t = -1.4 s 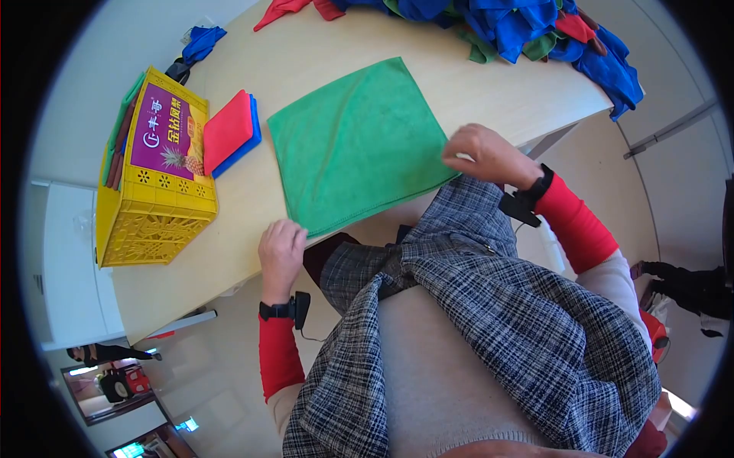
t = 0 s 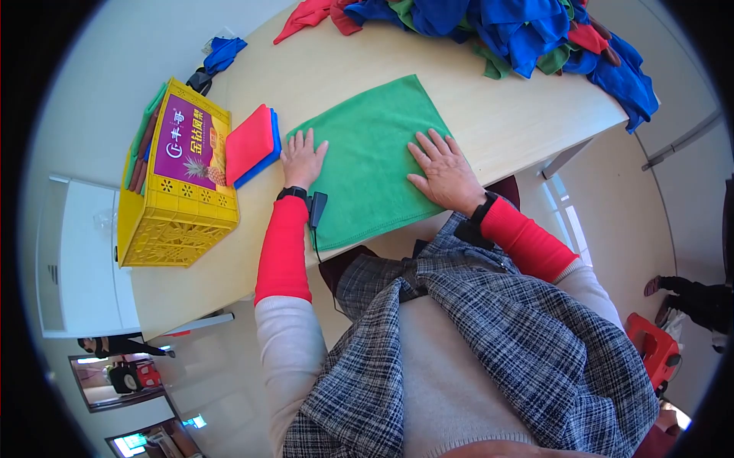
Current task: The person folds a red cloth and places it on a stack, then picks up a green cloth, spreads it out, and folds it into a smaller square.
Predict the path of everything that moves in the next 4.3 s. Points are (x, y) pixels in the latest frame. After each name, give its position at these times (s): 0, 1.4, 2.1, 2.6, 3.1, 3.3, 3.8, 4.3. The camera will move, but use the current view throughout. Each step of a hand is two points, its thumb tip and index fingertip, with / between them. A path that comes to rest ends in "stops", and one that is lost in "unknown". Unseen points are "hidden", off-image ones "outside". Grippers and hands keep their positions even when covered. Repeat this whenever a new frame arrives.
right hand: (412, 176)/(414, 144) (375, 102)/(381, 80) (400, 96)/(403, 73) (388, 107)/(391, 84) (400, 124)/(404, 97) (381, 162)/(380, 132) (434, 144)/(435, 115) (391, 213)/(382, 178)

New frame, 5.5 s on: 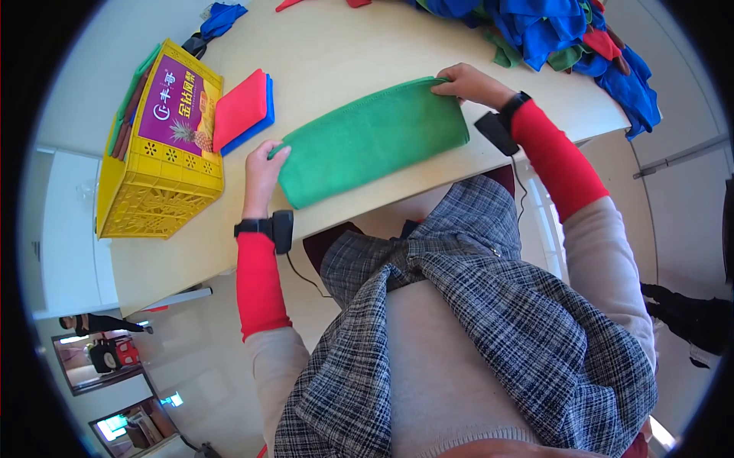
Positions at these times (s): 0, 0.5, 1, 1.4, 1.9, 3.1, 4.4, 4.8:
green cloth: (370, 140) (370, 134) (370, 133) (374, 145) (380, 145) (376, 144) (380, 143) (388, 144)
left hand: (288, 148)/(285, 150) (290, 140)/(282, 135) (300, 191)/(284, 175) (295, 199)/(280, 181) (301, 193)/(283, 175) (320, 176)/(303, 156) (381, 187)/(374, 158) (375, 178)/(367, 151)
right hand: (432, 91)/(434, 92) (427, 86)/(434, 81) (453, 130)/(448, 110) (460, 136)/(450, 119) (471, 132)/(465, 116) (432, 128)/(438, 100) (438, 136)/(440, 111) (471, 138)/(468, 120)

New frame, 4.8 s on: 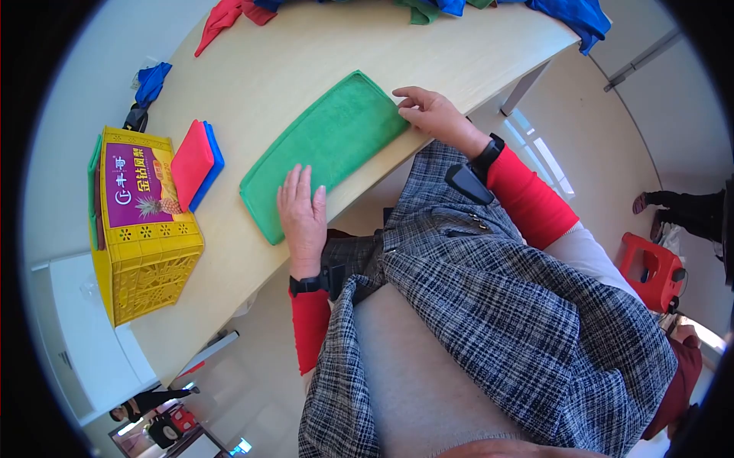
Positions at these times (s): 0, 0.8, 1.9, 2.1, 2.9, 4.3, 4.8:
right hand: (404, 111)/(396, 93) (381, 67)/(372, 77) (392, 92)/(382, 101) (392, 78)/(390, 80) (345, 123)/(344, 93) (323, 163)/(314, 131) (323, 165)/(315, 132)

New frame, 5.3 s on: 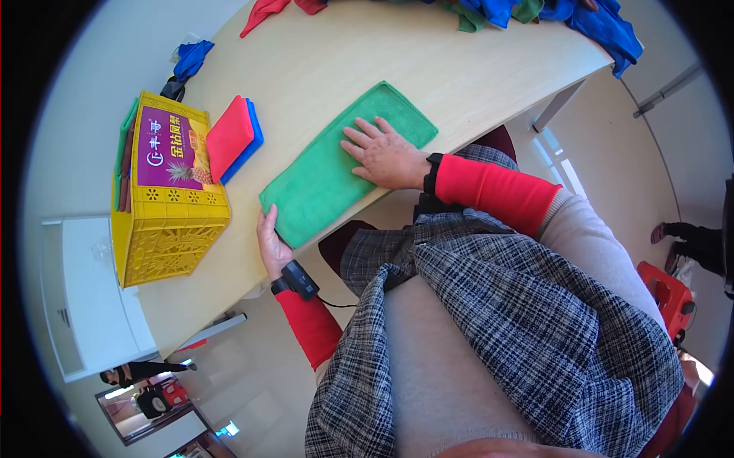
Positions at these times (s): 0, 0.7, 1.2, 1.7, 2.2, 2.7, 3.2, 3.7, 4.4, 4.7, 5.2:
green cloth: (341, 163) (358, 138) (383, 134) (378, 130) (378, 131) (370, 137) (373, 137) (374, 134) (376, 134) (378, 137) (341, 160)
left hand: (271, 205)/(273, 192) (309, 111)/(313, 110) (389, 103)/(382, 109) (330, 134)/(325, 129) (354, 159)/(341, 141) (367, 189)/(356, 181) (361, 189)/(355, 181) (361, 189)/(359, 182) (360, 190)/(360, 185) (363, 197)/(359, 182) (282, 187)/(277, 184)
right hand: (354, 176)/(345, 140) (359, 220)/(346, 174) (374, 217)/(358, 195) (376, 199)/(371, 179) (399, 198)/(385, 181) (410, 140)/(393, 128) (421, 144)/(403, 131) (421, 142)/(407, 132) (433, 150)/(417, 140) (436, 154)/(421, 141) (377, 182)/(356, 150)

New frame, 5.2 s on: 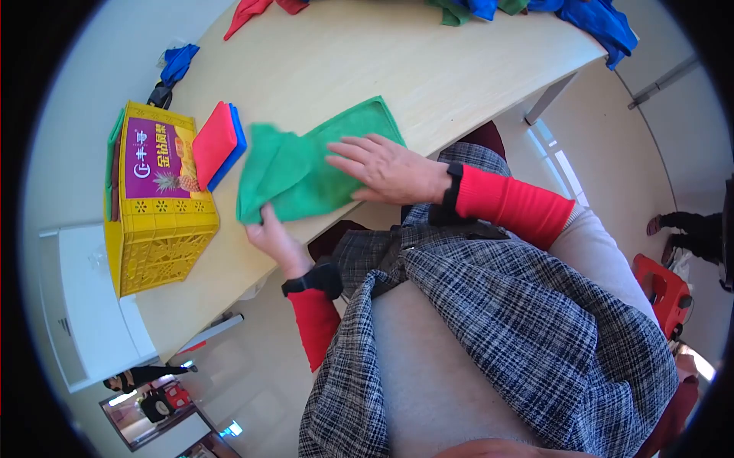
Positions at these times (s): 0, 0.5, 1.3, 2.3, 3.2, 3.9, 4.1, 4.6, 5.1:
green cloth: (318, 167) (319, 169) (333, 161) (339, 165) (350, 156) (345, 155) (349, 151) (338, 153) (338, 160)
left hand: (262, 197)/(257, 193) (275, 223)/(271, 218) (321, 181)/(300, 163) (356, 207)/(351, 197) (360, 196)/(359, 189) (311, 214)/(303, 204) (339, 186)/(323, 162) (297, 194)/(274, 182) (289, 205)/(282, 207)
right hand: (355, 189)/(331, 157) (393, 174)/(361, 147) (339, 162)/(330, 131) (392, 192)/(362, 164) (413, 195)/(384, 162) (401, 156)/(390, 121) (340, 190)/(331, 154) (368, 131)/(366, 97) (369, 128)/(366, 94)

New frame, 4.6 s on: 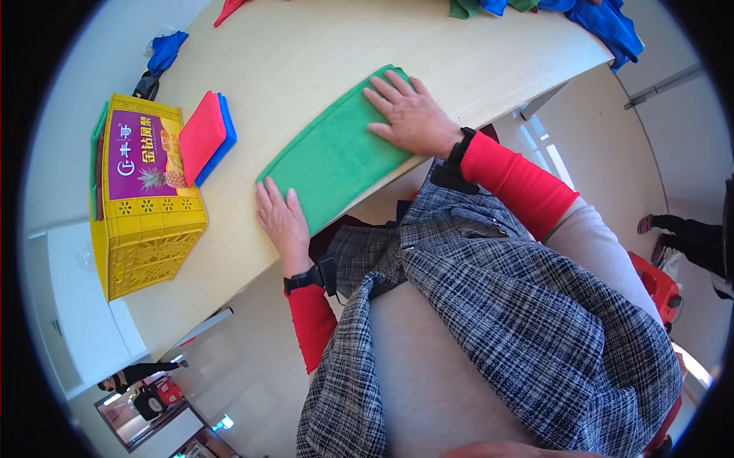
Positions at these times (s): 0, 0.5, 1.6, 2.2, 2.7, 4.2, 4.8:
green cloth: (337, 149) (337, 156) (318, 160) (378, 128) (369, 124) (358, 136) (358, 139)
left hand: (292, 192)/(267, 179) (283, 203)/(275, 205) (235, 179)/(242, 170) (386, 91)/(376, 95) (349, 142)/(339, 123) (298, 127)/(296, 123) (320, 144)/(302, 142)
right hand: (371, 126)/(369, 89) (372, 122)/(370, 86) (332, 215)/(321, 153) (362, 224)/(354, 189) (370, 207)/(362, 176) (341, 138)/(339, 100) (347, 135)/(344, 99)

